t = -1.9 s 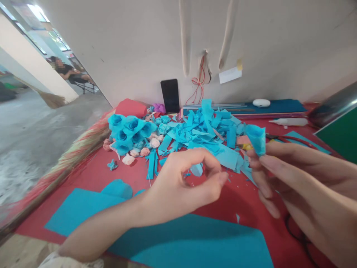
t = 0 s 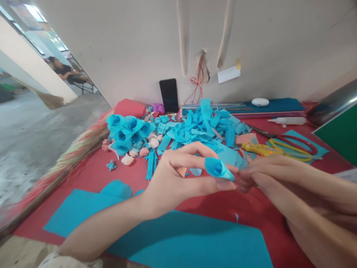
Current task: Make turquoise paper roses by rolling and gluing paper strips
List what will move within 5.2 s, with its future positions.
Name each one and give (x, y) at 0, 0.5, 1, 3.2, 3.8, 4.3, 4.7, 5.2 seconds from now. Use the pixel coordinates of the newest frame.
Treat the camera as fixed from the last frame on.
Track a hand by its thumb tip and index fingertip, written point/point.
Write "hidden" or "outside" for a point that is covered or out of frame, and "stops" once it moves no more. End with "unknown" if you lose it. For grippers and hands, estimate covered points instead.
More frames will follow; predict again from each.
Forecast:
turquoise paper rosebud on a wire stem: (218, 169) (223, 172) (225, 176) (226, 170) (225, 168) (222, 167) (235, 184) (233, 183)
left hand: (236, 191)/(245, 175) (237, 190)/(257, 175) (237, 194)/(247, 184) (242, 196)/(231, 193) (242, 194)/(230, 191) (242, 193)/(229, 193) (253, 216)/(263, 205) (251, 216)/(255, 205)
right hand: (257, 184)/(250, 195) (245, 190)/(245, 189) (261, 205)/(246, 196) (273, 158)/(268, 178) (261, 172)/(259, 177) (260, 153)/(253, 157) (247, 153)/(248, 146) (234, 157)/(231, 154)

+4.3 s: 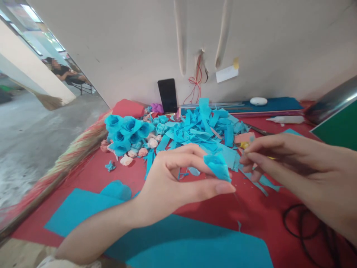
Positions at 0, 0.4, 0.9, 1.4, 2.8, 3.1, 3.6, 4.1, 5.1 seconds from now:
turquoise paper rosebud on a wire stem: (218, 166) (230, 184) (228, 182) (218, 164) (224, 165) (222, 172) (234, 192) (237, 192) (243, 195)
left hand: (237, 192)/(225, 192) (248, 215)/(257, 204) (246, 215)/(249, 204) (233, 188)/(231, 186) (231, 182)/(246, 190) (231, 183)/(239, 191) (221, 181)/(236, 184) (227, 184)/(237, 179) (231, 182)/(229, 187)
right hand: (256, 152)/(249, 155) (244, 152)/(245, 145) (231, 156)/(229, 153) (229, 161)/(216, 145) (227, 186)/(232, 219) (213, 194)/(205, 199) (226, 182)/(214, 193) (233, 178)/(214, 195) (217, 185)/(221, 206)

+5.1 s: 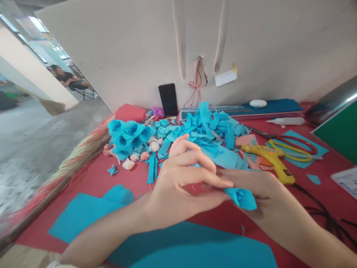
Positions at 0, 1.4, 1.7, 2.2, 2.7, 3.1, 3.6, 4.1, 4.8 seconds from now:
turquoise paper rosebud on a wire stem: (241, 198) (236, 198) (235, 197) (247, 215) (225, 193) (214, 197) (212, 195) (220, 211) (289, 180)
turquoise paper petal: hidden hidden hidden hidden hidden (124, 222) (125, 221) (134, 185) (222, 166)
left hand: (230, 186)/(228, 190) (228, 182)/(229, 187) (232, 188)/(229, 185) (246, 213)/(248, 195) (129, 221)/(141, 217) (125, 227)/(134, 218) (123, 220)/(132, 206) (127, 177)/(136, 164) (227, 198)/(219, 144)
right hand: (217, 188)/(221, 209) (220, 183)/(223, 201) (225, 183)/(216, 199) (230, 199)/(213, 215) (219, 218)/(213, 240) (204, 225)/(203, 246) (206, 229)/(215, 256) (196, 235)/(206, 260) (250, 197)/(243, 228)

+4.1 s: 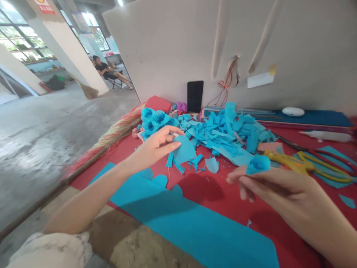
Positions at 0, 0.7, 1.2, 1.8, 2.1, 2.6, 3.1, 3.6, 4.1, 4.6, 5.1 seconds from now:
turquoise paper rosebud on a wire stem: (258, 165) (317, 144) (306, 140) (302, 148) (299, 149) (287, 145) (274, 134) (282, 136) (287, 140) (300, 140) (303, 149)
turquoise paper petal: (184, 150) (269, 133) (301, 127) (297, 138) (294, 140) (284, 137) (270, 132) (275, 135) (276, 138) (285, 142) (295, 149)
left hand: (180, 143)/(183, 138) (271, 148)/(263, 124) (282, 131)/(322, 143) (294, 160)/(309, 147) (289, 158)/(302, 144) (286, 156)/(294, 150) (278, 144)/(277, 143) (282, 147)/(283, 143) (284, 153)/(289, 149) (269, 120)/(283, 130) (287, 158)/(290, 144)
right hand: (238, 177)/(242, 195) (283, 157)/(278, 168) (280, 153)/(270, 158) (275, 160)/(265, 165) (281, 159)/(275, 170) (267, 155)/(264, 168) (262, 160)/(262, 161) (266, 158)/(265, 166) (273, 151)/(278, 171) (273, 154)/(276, 185) (278, 161)/(276, 193)

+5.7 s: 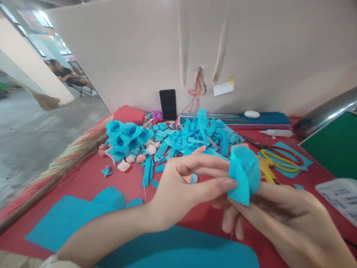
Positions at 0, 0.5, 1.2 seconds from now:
left hand: (236, 184)/(231, 175) (246, 200)/(240, 178) (240, 190)/(239, 179)
right hand: (223, 194)/(219, 211) (227, 200)/(223, 217) (235, 200)/(244, 226)

